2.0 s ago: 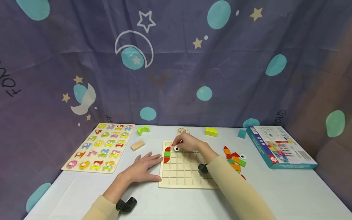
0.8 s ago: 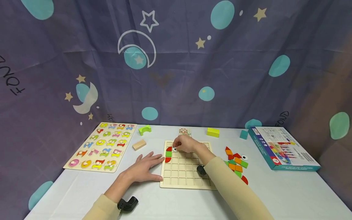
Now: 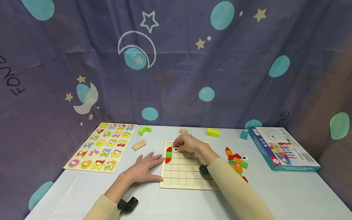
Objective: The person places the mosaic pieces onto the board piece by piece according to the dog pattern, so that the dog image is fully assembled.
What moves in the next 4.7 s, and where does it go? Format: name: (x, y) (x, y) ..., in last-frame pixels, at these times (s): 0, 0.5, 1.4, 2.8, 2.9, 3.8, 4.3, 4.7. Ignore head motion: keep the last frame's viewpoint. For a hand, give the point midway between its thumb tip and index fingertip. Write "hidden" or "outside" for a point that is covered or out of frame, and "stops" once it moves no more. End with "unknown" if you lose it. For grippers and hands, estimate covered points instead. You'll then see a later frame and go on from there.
red triangle tile: (227, 149) (227, 149) (227, 149) (227, 149) (227, 149) (227, 149) (215, 148) (191, 147)
right hand: (180, 149) (199, 144) (232, 155) (241, 156) (241, 155) (232, 151) (220, 147) (196, 146)

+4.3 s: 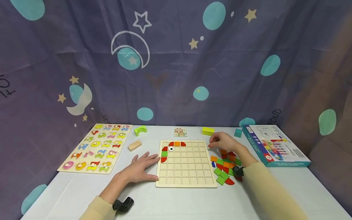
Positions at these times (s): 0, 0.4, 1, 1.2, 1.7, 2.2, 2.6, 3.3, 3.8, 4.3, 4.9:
red triangle tile: (210, 146) (186, 146) (177, 149) stops
white eye tile: hidden (239, 155) (239, 155) (239, 155) (239, 155) (239, 155) (239, 155) (239, 155) (239, 154) (215, 146) (185, 148)
right hand: (214, 145) (191, 145) (182, 149) (181, 149) (181, 150) (194, 144) (217, 145) (242, 156) (243, 155) (219, 146) (190, 147)

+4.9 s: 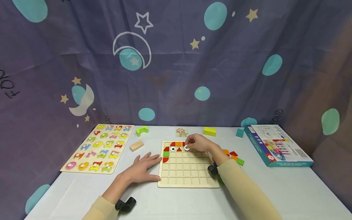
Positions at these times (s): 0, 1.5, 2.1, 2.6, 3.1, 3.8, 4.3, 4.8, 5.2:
red quarter-circle tile: (233, 153) (233, 153) (233, 153) (233, 153) (233, 152) (227, 150) (209, 149) (195, 152) (190, 153)
right hand: (192, 147) (206, 145) (226, 154) (237, 154) (239, 155) (231, 148) (214, 148) (198, 149) (192, 150)

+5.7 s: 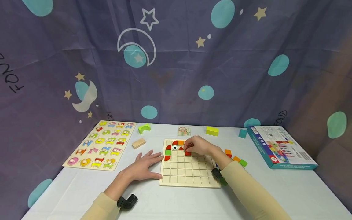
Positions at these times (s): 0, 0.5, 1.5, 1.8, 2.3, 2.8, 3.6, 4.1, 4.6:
red quarter-circle tile: (228, 157) (228, 157) (228, 157) (228, 157) (228, 157) (228, 156) (226, 155) (214, 153) (193, 157)
right hand: (190, 151) (192, 153) (220, 158) (228, 157) (234, 157) (233, 157) (230, 158) (218, 153) (198, 155)

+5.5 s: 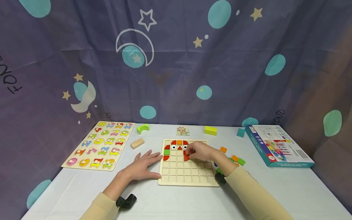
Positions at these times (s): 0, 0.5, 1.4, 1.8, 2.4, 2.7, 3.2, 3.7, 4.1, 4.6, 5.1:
red quarter-circle tile: (222, 165) (222, 165) (222, 165) (222, 165) (222, 165) (222, 165) (221, 164) (220, 163) (221, 163) (221, 161) (209, 155)
right hand: (193, 158) (197, 154) (225, 159) (227, 159) (226, 163) (224, 167) (225, 167) (225, 167) (225, 166) (225, 164) (212, 155)

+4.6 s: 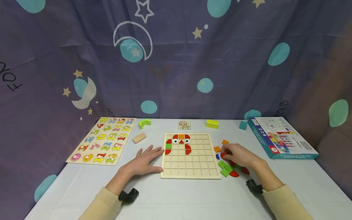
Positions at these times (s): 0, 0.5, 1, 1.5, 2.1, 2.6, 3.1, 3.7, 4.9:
red quarter-circle tile: (223, 155) (211, 149) (187, 146) (176, 146) stops
red quarter-circle tile: (233, 164) (233, 164) (233, 164) (233, 164) (233, 164) (233, 164) (233, 164) (233, 164) (226, 152)
right hand: (227, 158) (214, 149) (190, 145) (180, 144) (181, 145) (199, 142) (221, 152) (235, 165) (226, 158)

